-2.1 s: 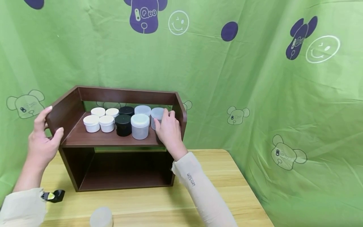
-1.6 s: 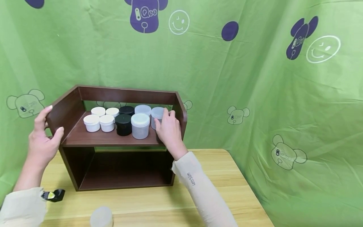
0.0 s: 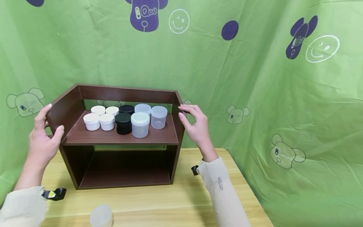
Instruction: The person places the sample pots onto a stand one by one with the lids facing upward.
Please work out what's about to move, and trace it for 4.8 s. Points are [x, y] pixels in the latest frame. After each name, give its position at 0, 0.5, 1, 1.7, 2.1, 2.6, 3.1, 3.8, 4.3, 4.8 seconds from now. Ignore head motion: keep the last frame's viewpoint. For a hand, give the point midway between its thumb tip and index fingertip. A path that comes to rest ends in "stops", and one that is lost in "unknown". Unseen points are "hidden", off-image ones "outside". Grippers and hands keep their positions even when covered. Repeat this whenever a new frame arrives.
translucent plastic sample pot: [102, 217] [102, 217] [102, 217] [103, 217] [105, 217] [111, 201] [126, 173] [149, 139] [158, 127] [160, 125]
left hand: [67, 117] [63, 139] [111, 192] [120, 213] [123, 212] [130, 198] [141, 169] [163, 137] [173, 124] [175, 121]

